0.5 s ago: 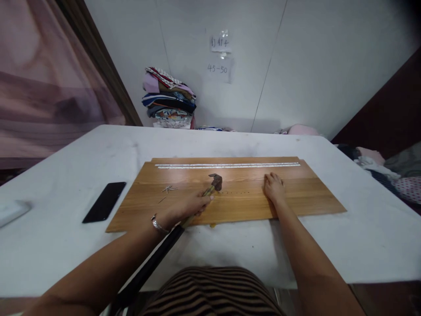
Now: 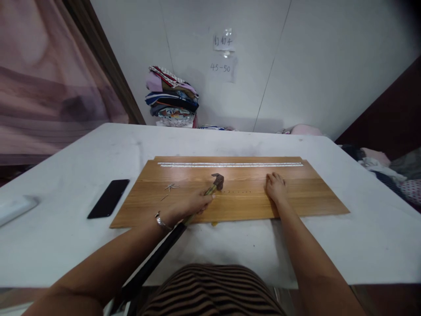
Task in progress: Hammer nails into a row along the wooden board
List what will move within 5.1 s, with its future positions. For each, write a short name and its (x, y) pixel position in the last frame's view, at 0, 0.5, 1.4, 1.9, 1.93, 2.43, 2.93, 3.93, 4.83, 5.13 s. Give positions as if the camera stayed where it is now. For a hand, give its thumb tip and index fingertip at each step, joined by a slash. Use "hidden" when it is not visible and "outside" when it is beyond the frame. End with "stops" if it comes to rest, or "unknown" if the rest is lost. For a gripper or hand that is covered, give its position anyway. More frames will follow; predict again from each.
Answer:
claw hammer with yellow and black handle: (183, 226) (183, 225) (184, 226) (184, 224) (185, 223) (212, 179) (262, 208) (248, 238) stops
left hand: (217, 199)/(212, 199) (216, 199)/(211, 199) (217, 199)/(214, 199) (218, 197)/(212, 198) (219, 196)/(212, 197) (221, 140)/(221, 147) (222, 169)/(221, 175) (207, 187)/(209, 180) stops
right hand: (270, 179)/(265, 176) (270, 180)/(265, 176) (270, 180)/(265, 176) (270, 179)/(265, 177) (269, 179)/(265, 177) (250, 168)/(246, 166) (243, 182)/(238, 183) (228, 206)/(231, 209) stops

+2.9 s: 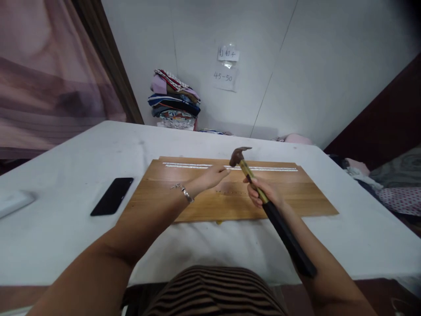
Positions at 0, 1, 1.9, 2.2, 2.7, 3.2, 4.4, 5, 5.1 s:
claw hammer with yellow and black handle: (266, 205) (253, 234) stops
left hand: (228, 170)/(227, 176) (210, 187)/(212, 181) stops
right hand: (249, 182)/(243, 183) (234, 205)/(235, 208) stops

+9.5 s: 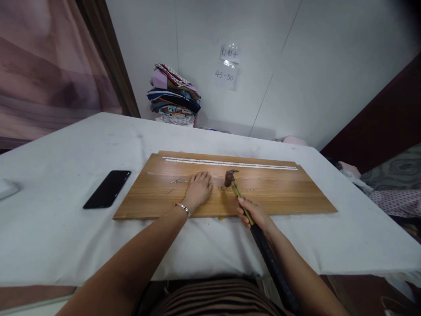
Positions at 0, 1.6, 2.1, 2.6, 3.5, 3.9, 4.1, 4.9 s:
claw hammer with yellow and black handle: (254, 227) (192, 196) (185, 219) (188, 225) (194, 221) stops
left hand: (211, 183)/(211, 178) (217, 160)/(212, 168) (212, 182)/(206, 201) (218, 193)/(213, 202) (225, 184)/(220, 196) (224, 184)/(217, 199) stops
right hand: (235, 198)/(236, 201) (237, 174)/(232, 167) (267, 178)/(268, 178) (267, 178)/(267, 178) (267, 178)/(267, 177) (267, 178)/(267, 178) (267, 178)/(267, 178) (271, 179)/(267, 177)

